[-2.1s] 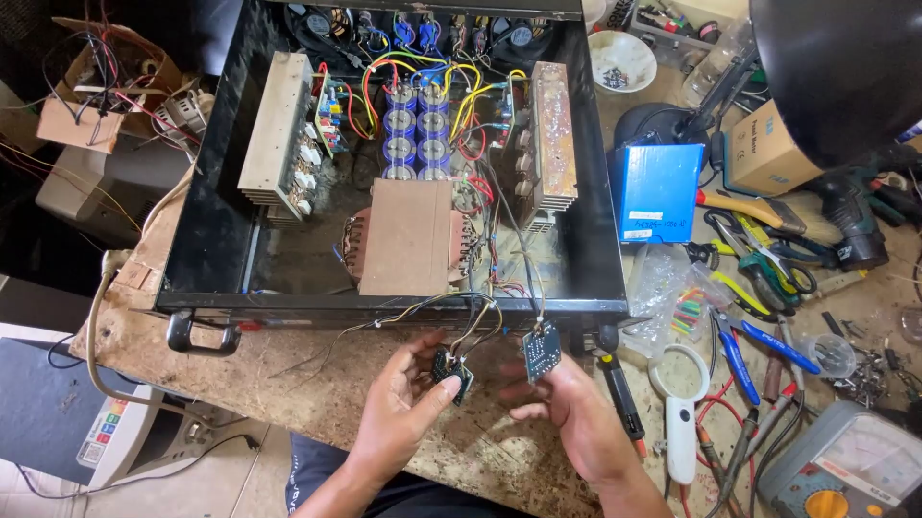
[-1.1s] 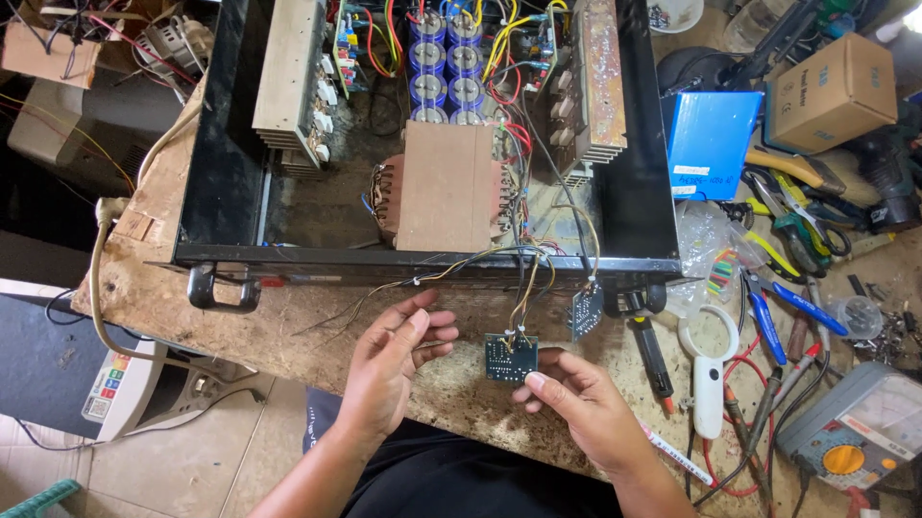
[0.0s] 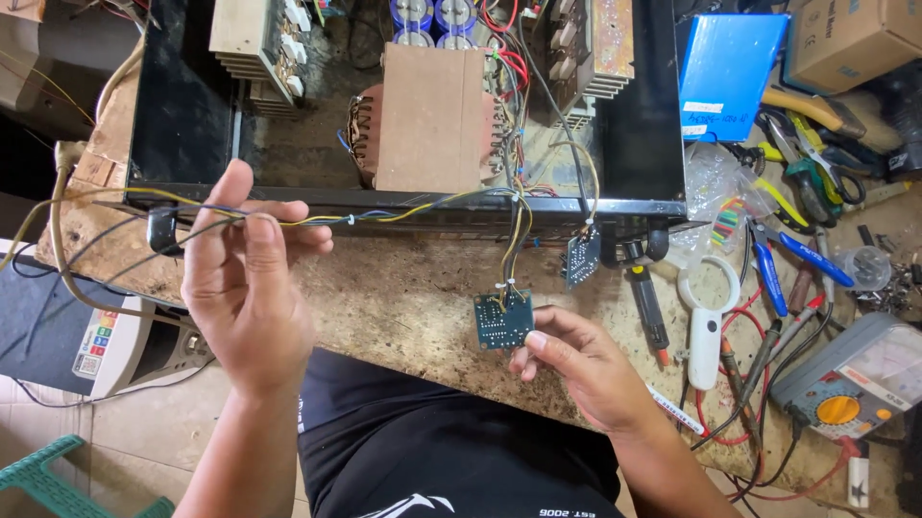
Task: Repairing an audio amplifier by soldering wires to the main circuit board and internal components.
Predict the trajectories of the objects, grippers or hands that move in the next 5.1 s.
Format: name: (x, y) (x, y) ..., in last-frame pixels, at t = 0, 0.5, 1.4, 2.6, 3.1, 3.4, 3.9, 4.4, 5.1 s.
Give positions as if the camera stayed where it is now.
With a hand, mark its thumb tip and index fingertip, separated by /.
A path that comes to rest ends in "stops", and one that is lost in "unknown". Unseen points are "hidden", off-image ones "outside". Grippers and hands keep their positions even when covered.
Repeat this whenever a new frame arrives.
small teal circuit board: (504, 319) (469, 271) (469, 271) (485, 296) (477, 270) stops
yellow, blue and black wire bundle: (350, 219) (356, 261) (394, 125) (388, 158) (410, 177) (439, 114) (427, 102) (411, 252) (410, 232)
tiny electronic component: hidden hidden hidden hidden hidden hidden outside (757, 194) hidden
left hand: (257, 222)/(239, 173) (351, 240)/(363, 245) (322, 97)/(326, 45) (354, 113)/(362, 68) (389, 121)/(402, 73) (412, 37)/(410, 27) (403, 22)/(416, 38) (333, 271)/(340, 252) unknown
right hand: (532, 339)/(511, 327) (517, 344)/(511, 315) (484, 317)/(496, 301) (504, 323)/(490, 309) (554, 251)/(538, 218) outside outside (772, 219)/(773, 199) outside

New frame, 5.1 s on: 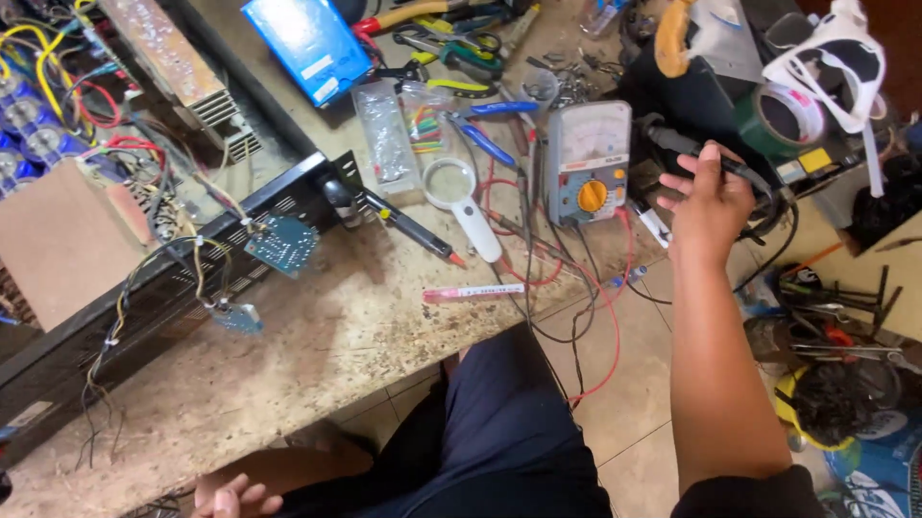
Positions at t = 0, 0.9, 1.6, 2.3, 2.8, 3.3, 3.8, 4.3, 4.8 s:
open black amplifier chassis: (43, 180) (43, 180) (43, 180) (43, 180) (43, 180) (43, 180) (43, 180) (103, 262) (130, 313)
black soldering iron: (699, 154) hidden (661, 192) (580, 44) (427, 175) (246, 163) (228, 154) (323, 236) (378, 299)
right hand: (711, 152)/(689, 157) (710, 278)/(704, 257) (637, 249)/(637, 233) (552, 117)/(563, 95) (405, 224)/(410, 201) (282, 221)/(269, 223) (281, 220)/(269, 231) (345, 300)/(344, 313) (382, 354)/(387, 381)

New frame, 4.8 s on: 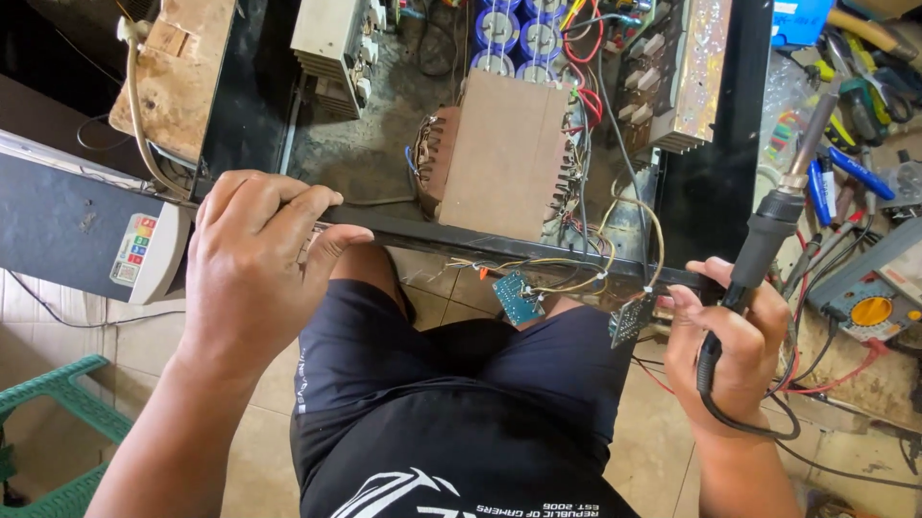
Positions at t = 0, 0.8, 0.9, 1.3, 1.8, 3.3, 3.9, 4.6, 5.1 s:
open black amplifier chassis: (514, 83) (507, 118) (505, 141) (520, 129) stops
black soldering iron: (761, 248) (794, 240) (786, 258) (861, 37) outside (704, 66) (684, 70) stops
left hand: (373, 224)/(331, 202) (465, 258)/(484, 260) (456, 269)/(472, 269) (372, 386)/(384, 394) (420, 179)/(429, 236) (515, 75)/(527, 73) (509, 64)/(521, 45) stops
right hand: (681, 288)/(697, 313) (838, 277)/(835, 247) (856, 252)/(798, 249) outside outside (742, 48)/(717, 54) (715, 54)/(696, 58) (709, 58)/(689, 61) (707, 61)/(690, 61)

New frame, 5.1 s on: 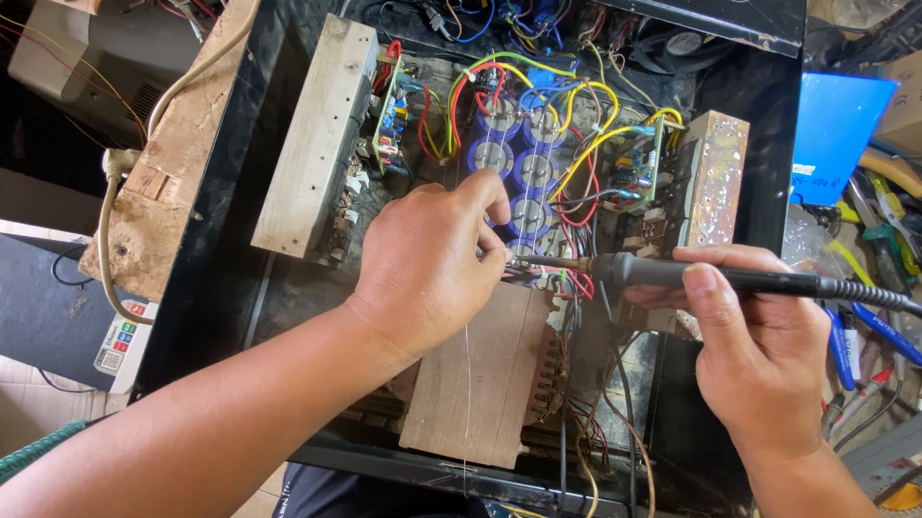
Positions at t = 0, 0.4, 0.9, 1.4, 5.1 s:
left hand: (477, 242)/(492, 220) (477, 235)/(494, 219) (481, 239)/(494, 224) (479, 238)/(492, 229) (426, 416)/(415, 377)

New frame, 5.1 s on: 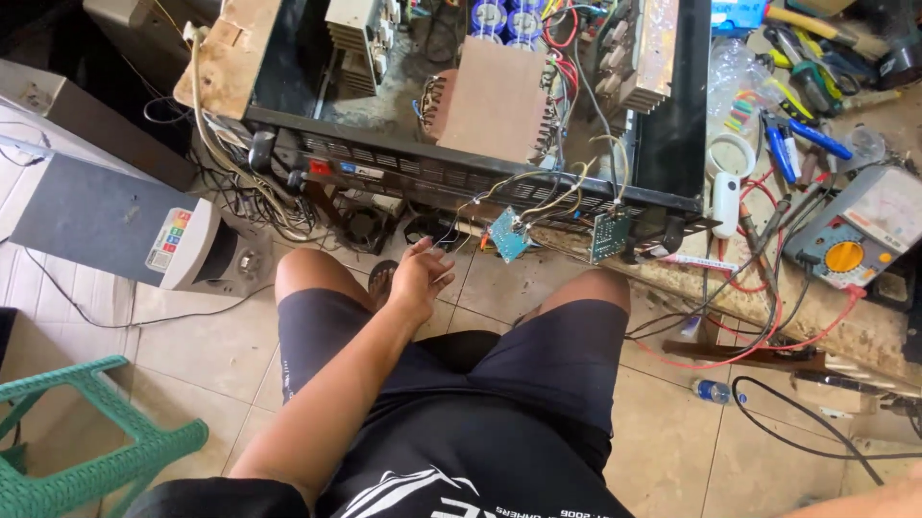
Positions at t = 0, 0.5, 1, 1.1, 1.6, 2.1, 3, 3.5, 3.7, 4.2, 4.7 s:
yellow, blue and black wire bundle: (475, 201) (474, 194) (464, 194) (462, 195) (514, 111) (500, 131) (499, 141) stops
black soldering iron: hidden hidden hidden hidden outside (717, 36) (630, 30) (616, 34) stops
left hand: (440, 267)/(429, 243) (383, 267)/(377, 265) (368, 225)/(366, 202) (375, 226)/(373, 195) outside (500, 13)/(502, 7) (494, 33)/(501, 10) stops

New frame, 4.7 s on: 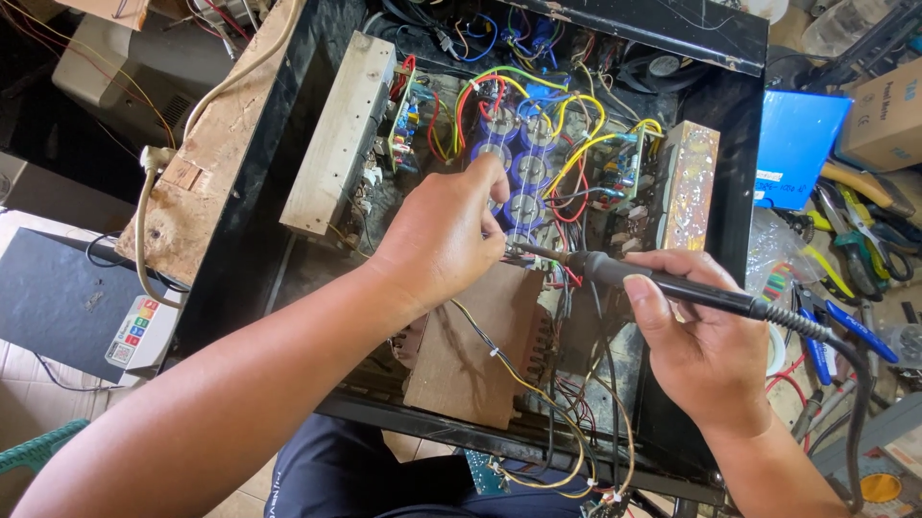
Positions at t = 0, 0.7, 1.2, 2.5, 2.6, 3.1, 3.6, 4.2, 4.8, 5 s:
black soldering iron: (637, 276) (635, 276) (637, 278) (656, 275) (642, 280) (635, 287) (635, 287) (635, 289) (664, 274) (714, 275)
right hand: (637, 284)/(634, 265) (636, 284)/(633, 265) (638, 285)/(635, 266) (662, 282)/(659, 264) (646, 289)/(642, 267) (629, 296)/(627, 272) (627, 297)/(625, 272) (629, 301)/(623, 278) (676, 290)/(676, 265) (735, 288)/(731, 262)

